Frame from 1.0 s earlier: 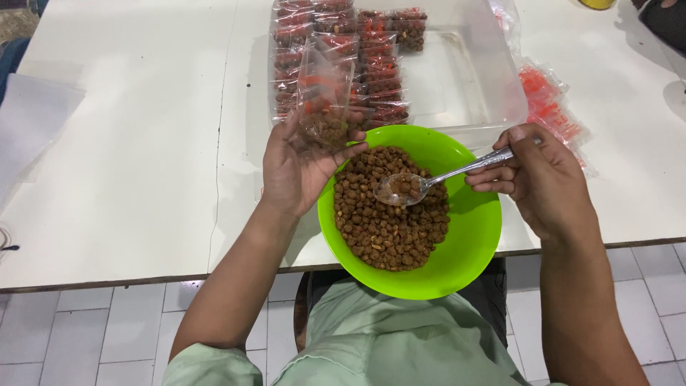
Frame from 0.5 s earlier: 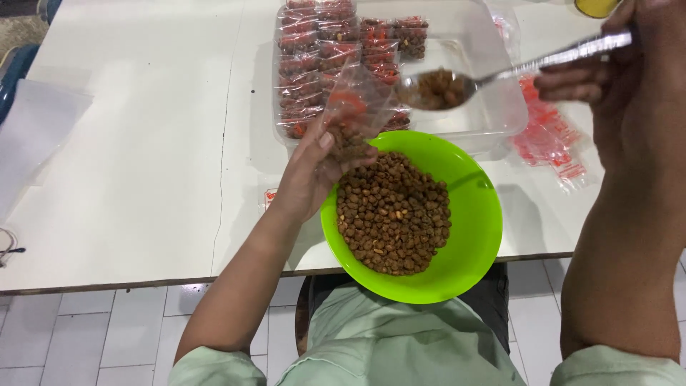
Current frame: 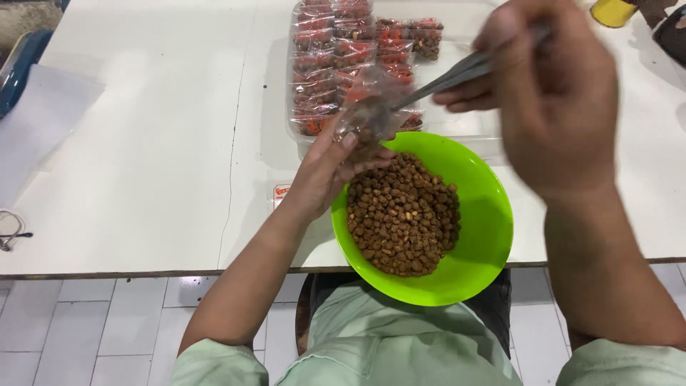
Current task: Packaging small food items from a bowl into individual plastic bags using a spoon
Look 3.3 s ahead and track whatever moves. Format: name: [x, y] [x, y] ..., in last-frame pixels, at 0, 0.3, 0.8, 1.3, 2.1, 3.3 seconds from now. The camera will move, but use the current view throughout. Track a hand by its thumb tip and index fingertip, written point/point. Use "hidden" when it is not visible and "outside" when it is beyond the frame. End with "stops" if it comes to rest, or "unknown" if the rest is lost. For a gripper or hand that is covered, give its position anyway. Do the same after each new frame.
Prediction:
metal spoon: [434, 87] [371, 125] [501, 75] [493, 222] [438, 197] [459, 181]
small clear plastic bag with red print: [368, 116] [355, 122] [353, 115] [349, 109] stops
left hand: [353, 138]/[364, 104] [351, 131]/[362, 120] [339, 121]/[358, 116] [329, 119]/[362, 113] stops
right hand: [503, 22]/[495, 42] [396, 126]/[385, 116] [604, 89]/[555, 74] [518, 170]/[519, 194] [462, 171]/[453, 178] [514, 146]/[495, 160]

